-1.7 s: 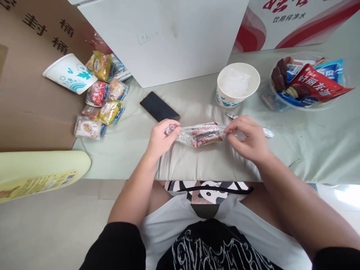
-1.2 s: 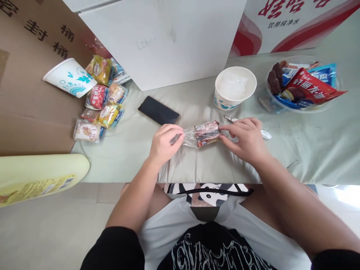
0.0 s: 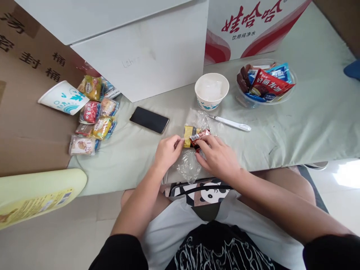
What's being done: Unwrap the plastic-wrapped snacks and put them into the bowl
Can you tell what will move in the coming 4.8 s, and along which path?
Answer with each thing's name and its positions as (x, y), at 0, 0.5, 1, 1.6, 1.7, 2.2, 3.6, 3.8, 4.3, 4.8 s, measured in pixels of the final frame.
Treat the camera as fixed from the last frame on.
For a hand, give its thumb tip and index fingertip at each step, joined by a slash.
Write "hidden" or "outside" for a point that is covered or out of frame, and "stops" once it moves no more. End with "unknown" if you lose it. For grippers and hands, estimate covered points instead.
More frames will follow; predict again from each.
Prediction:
bunch of yellow and brown snack packets: (196, 137) (204, 132) (254, 93) (277, 71) (273, 77) stops
clear plastic wrap: (190, 156) (188, 146) (189, 131) (195, 134) (196, 136) (189, 144) (189, 128) (187, 130) (181, 134) (197, 132)
left hand: (184, 139)/(181, 144) (176, 134)/(169, 144) (173, 130)/(169, 135) (175, 130)/(171, 135) (175, 131)/(173, 135) (167, 132)/(168, 143) (147, 120)/(150, 137) (143, 120)/(148, 134) (145, 128)/(154, 135) (156, 131)/(150, 121)
right hand: (197, 151)/(197, 145) (197, 140)/(196, 126) (246, 102)/(255, 77) (288, 72)/(274, 65) (292, 72)/(281, 66) (203, 134)/(210, 108) (221, 115)/(224, 105) (228, 112)/(234, 99) (217, 123)/(216, 122) (241, 109)/(234, 118)

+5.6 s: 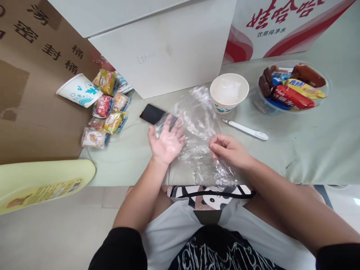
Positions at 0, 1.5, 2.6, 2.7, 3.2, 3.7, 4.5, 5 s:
clear plastic wrap: (200, 135) (199, 143) (197, 142) (199, 143) (200, 149) (206, 133) (233, 94) (233, 86)
left hand: (149, 122)/(173, 117) (189, 143)/(188, 133) (190, 145)/(192, 137) (196, 150)/(197, 144) (186, 139)/(188, 145) (207, 146)/(200, 132) (237, 99)/(229, 106) (225, 105)/(224, 97)
right hand: (204, 149)/(212, 152) (215, 140)/(210, 133) (207, 142)/(209, 145) (207, 142)/(209, 143) (213, 141)/(214, 144) (213, 149)/(219, 151) (294, 105)/(287, 113) (319, 102)/(340, 91)

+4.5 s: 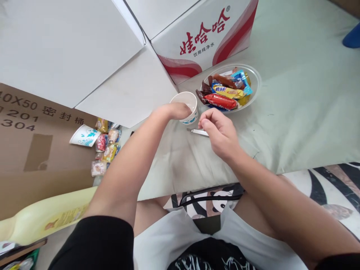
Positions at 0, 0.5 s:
left hand: (191, 113)/(189, 119) (184, 120)/(183, 113)
right hand: (201, 120)/(202, 126) (254, 99)/(268, 85)

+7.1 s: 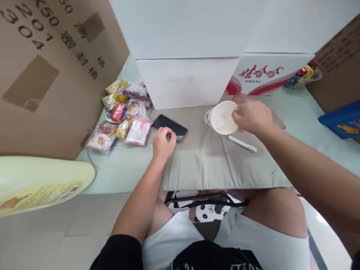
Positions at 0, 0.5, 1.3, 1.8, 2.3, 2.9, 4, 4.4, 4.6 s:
white paper cup with blue print: (222, 119) (210, 112) stops
translucent pink bowl: (260, 109) (251, 113) stops
bunch of pink snack packets: (138, 131) (143, 129) (209, 149) (218, 154) (214, 153) (204, 139) (202, 142) (201, 146) (208, 145)
clear plastic wrap: (139, 127) (143, 127) (212, 141) (218, 148) (214, 153) (205, 142) (203, 146) (198, 144) (209, 145)
white utility knife: (241, 143) (241, 143) (235, 144) (229, 143) (225, 148) (218, 151) (230, 139) stops
left hand: (171, 134)/(173, 137) (150, 140)/(142, 128) (209, 164)/(206, 148) (216, 164)/(212, 141) (215, 156)/(213, 143) (210, 151)/(208, 143) (199, 139)/(190, 142) (188, 139)/(180, 129) (190, 141)/(186, 131)
right hand: (234, 112)/(235, 118) (235, 148)/(229, 137) (222, 149)/(226, 142) (223, 149)/(225, 144) (220, 151)/(219, 149) (214, 153)/(208, 144) (221, 148)/(217, 142) (219, 156)/(216, 157) (235, 146)/(230, 145)

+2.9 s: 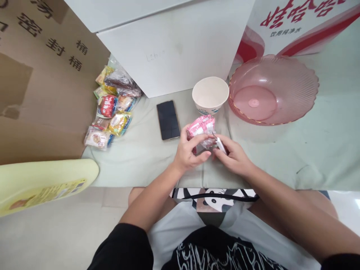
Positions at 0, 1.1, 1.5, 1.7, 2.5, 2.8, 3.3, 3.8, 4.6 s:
bunch of pink snack packets: (202, 133) (199, 136) (198, 140) (207, 140) (215, 145) (212, 147) (226, 137) (271, 99) (271, 99)
clear plastic wrap: (204, 136) (201, 141) (195, 138) (210, 139) (216, 168) (204, 164) (198, 155) (207, 150) (207, 138)
white utility knife: (220, 146) (247, 132) stops
left hand: (209, 149)/(208, 137) (193, 135)/(183, 138) (182, 133)/(172, 121) (186, 136)/(180, 123) (210, 155)/(207, 145) (204, 142)/(197, 147) (174, 133)/(168, 143) (183, 131)/(178, 138) (167, 134)/(170, 136)
right hand: (214, 150)/(207, 138) (225, 143)/(219, 135) (221, 153)/(217, 155) (244, 140)/(236, 139) (230, 154)/(236, 154) (209, 170)/(217, 141) (232, 143)/(219, 141) (285, 116)/(321, 87) (253, 139)/(254, 119)

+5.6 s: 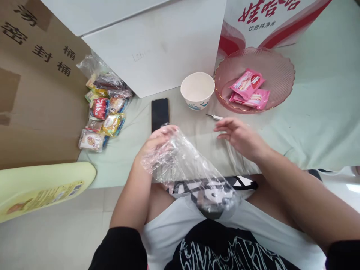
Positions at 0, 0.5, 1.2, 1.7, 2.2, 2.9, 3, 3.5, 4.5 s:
clear plastic wrap: (188, 167) (200, 142) (196, 152) (197, 139) (202, 132) (200, 143) (200, 141) (203, 120) (196, 74)
left hand: (172, 138)/(176, 130) (157, 120)/(174, 121) (181, 133)/(186, 141) (188, 134)/(181, 121) (195, 137)/(189, 126) (186, 134)/(185, 136) (181, 131)/(185, 138) (186, 131)/(180, 131) (189, 87)/(191, 83)
right hand: (229, 132)/(215, 125) (203, 142)/(206, 143) (216, 135)/(212, 143) (210, 135)/(214, 130) (206, 139)/(210, 141) (213, 134)/(211, 136) (217, 131)/(214, 137) (214, 131)/(219, 132) (212, 131)/(209, 135)

